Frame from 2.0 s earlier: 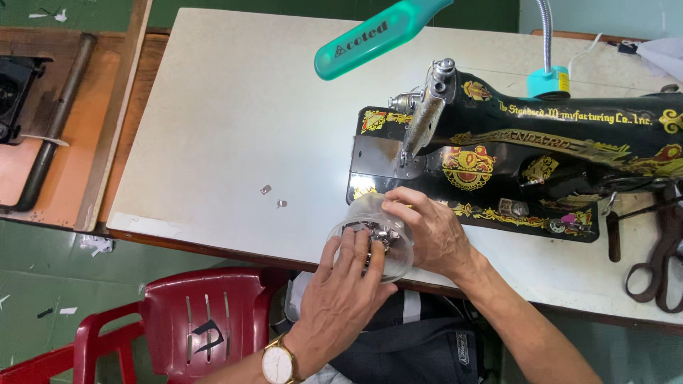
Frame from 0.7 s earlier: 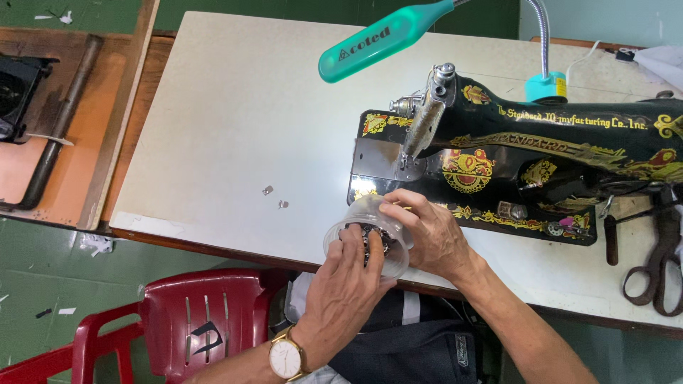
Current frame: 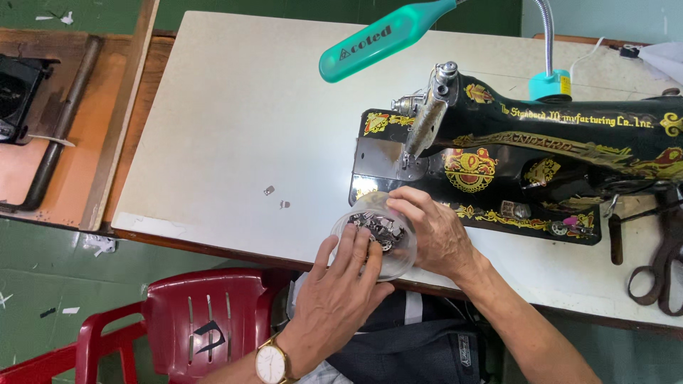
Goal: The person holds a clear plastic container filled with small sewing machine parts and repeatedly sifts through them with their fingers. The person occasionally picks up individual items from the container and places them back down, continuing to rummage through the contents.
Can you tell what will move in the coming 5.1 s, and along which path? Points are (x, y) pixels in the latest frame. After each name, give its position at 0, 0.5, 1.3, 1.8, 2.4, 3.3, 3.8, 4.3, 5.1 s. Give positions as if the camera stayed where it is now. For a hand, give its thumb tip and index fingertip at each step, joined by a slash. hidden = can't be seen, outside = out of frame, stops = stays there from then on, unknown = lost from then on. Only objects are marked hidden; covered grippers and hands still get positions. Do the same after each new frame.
left hand: (392, 282)/(375, 247) (389, 284)/(371, 246) (404, 291)/(383, 239) (395, 278)/(372, 229) (398, 290)/(374, 235) (405, 306)/(391, 235) (390, 286)/(358, 215) (385, 279)/(370, 231) (389, 302)/(363, 260)

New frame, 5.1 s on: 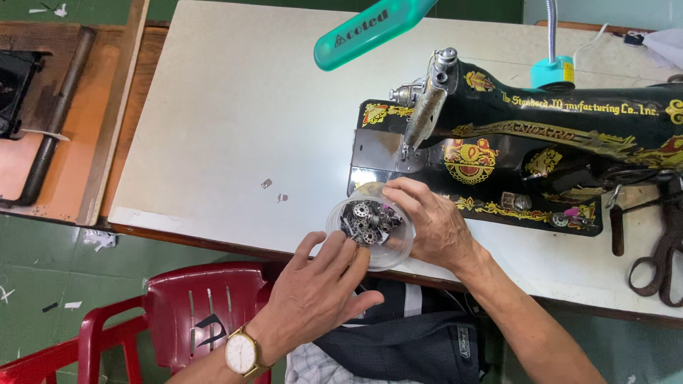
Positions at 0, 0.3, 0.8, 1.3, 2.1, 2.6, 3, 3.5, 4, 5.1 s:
left hand: (388, 295)/(361, 253) (390, 287)/(365, 221) (391, 293)/(354, 239) (401, 278)/(376, 208) (408, 295)/(376, 219) (400, 305)/(372, 230) (404, 314)/(371, 244) (413, 295)/(381, 223) (402, 297)/(366, 245) (361, 236)/(368, 236)
right hand: (378, 234)/(388, 189) (379, 233)/(387, 189) (380, 234)/(387, 188) (379, 234)/(387, 188) (375, 240)/(385, 190) (380, 242)/(386, 189) (378, 240)/(387, 189) (381, 232)/(386, 189) (384, 230)/(386, 189) (388, 225)/(384, 192)

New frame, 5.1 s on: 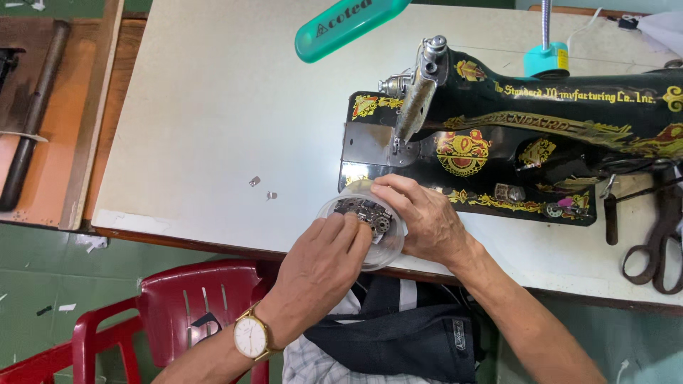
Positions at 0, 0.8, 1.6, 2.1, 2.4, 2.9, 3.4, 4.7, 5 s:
left hand: (352, 234)/(360, 234) (343, 222)/(353, 220) (351, 226)/(361, 212) (371, 232)/(372, 208) (367, 239)/(354, 220) (359, 266)/(367, 224) (365, 281)/(380, 246) (402, 275)/(385, 218) (364, 269)/(343, 238)
right hand: (381, 220)/(376, 188) (372, 232)/(376, 185) (372, 234)/(376, 186) (372, 236)/(377, 185) (368, 237)/(372, 189) (373, 230)/(375, 191) (373, 233)/(379, 188) (379, 222)/(386, 183) (372, 235)/(387, 184)

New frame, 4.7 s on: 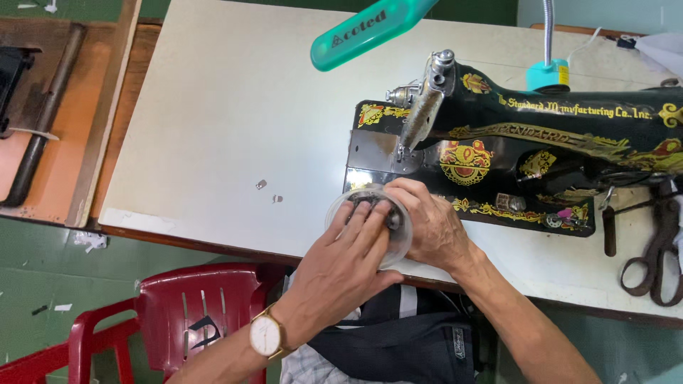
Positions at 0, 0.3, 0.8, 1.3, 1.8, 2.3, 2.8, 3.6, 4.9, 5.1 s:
left hand: (404, 279)/(388, 222) (368, 271)/(348, 241) (343, 250)/(347, 238) (340, 209)/(366, 210) (429, 289)/(397, 219) (409, 285)/(390, 236) (431, 287)/(387, 214) (429, 309)/(397, 240) (420, 284)/(391, 219) (418, 289)/(384, 226)
right hand: (382, 227)/(390, 188) (375, 239)/(391, 189) (368, 244)/(387, 183) (367, 247)/(382, 188) (390, 218)/(399, 198) (392, 217)/(401, 195) (390, 221)/(398, 198) (392, 218)/(400, 197) (395, 215)/(388, 195) (388, 221)/(389, 194)

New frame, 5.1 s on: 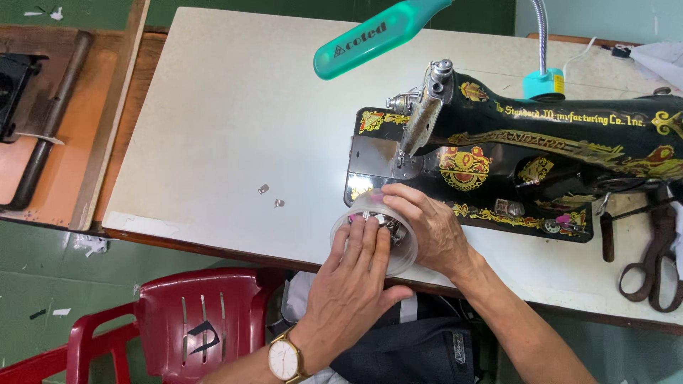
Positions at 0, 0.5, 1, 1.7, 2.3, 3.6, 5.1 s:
left hand: (417, 292)/(383, 230) (409, 298)/(385, 243) (420, 284)/(385, 217) (407, 297)/(385, 242) (402, 301)/(383, 247) (380, 278)/(363, 248) (367, 267)/(346, 231)

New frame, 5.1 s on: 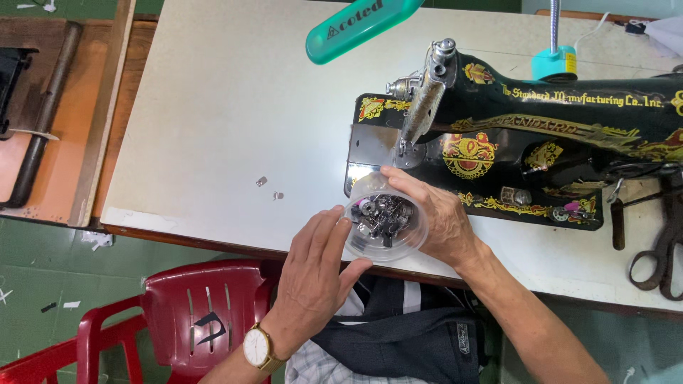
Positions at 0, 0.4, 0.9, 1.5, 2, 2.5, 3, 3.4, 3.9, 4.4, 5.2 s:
clear plastic container of sewing parts: (384, 219) (379, 212) (372, 217) (374, 218) (371, 220) stops
left hand: (370, 260)/(348, 224) (363, 257)/(354, 210) (331, 223)/(342, 189) (339, 204)/(365, 188) (362, 239)/(373, 210) (368, 255)/(380, 235) (372, 246)/(375, 223) (372, 263)/(382, 238) (376, 236)/(378, 210) (379, 254)/(388, 221) (371, 260)/(378, 222)
right hand: (380, 220)/(392, 180) (377, 231)/(392, 176) (377, 236)/(384, 171) (373, 236)/(383, 176) (379, 228)/(391, 182) (376, 227)/(392, 185) (379, 222)/(390, 185) (378, 224)/(391, 185) (385, 219)/(388, 187) stops

